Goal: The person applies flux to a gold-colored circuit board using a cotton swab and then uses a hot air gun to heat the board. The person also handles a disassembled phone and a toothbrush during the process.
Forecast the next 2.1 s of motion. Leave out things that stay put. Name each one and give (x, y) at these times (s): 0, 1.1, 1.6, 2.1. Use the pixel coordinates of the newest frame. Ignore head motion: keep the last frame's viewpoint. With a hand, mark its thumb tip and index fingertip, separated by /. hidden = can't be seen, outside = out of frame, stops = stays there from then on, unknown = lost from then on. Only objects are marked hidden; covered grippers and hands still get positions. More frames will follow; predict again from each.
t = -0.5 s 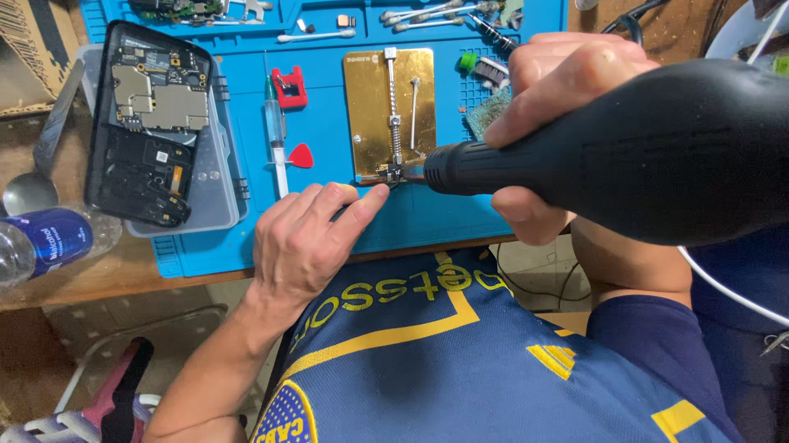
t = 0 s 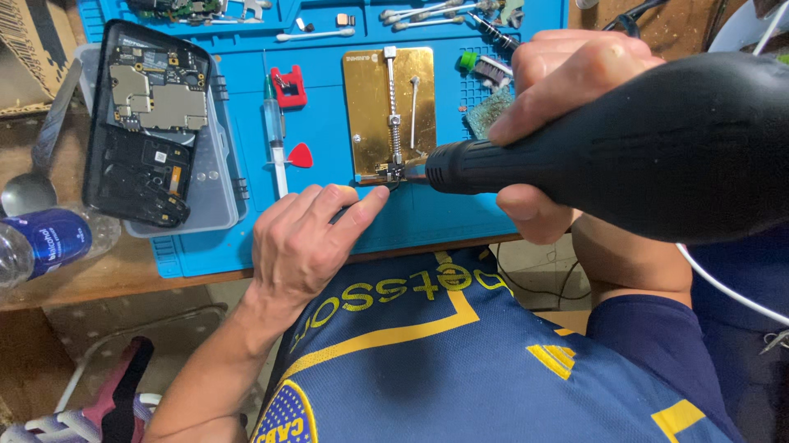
black hot air gun: (604, 153) (630, 97) stops
black curved tweezers: (343, 212) (361, 241) (362, 250) (336, 240)
left hand: (366, 191)/(383, 190) (373, 236)/(383, 234) (373, 247)/(388, 249) (348, 230)/(362, 235)
right hand: (496, 195)/(492, 122) (787, 140)/(735, 70) (782, 136)/(741, 61) outside/(740, 66)

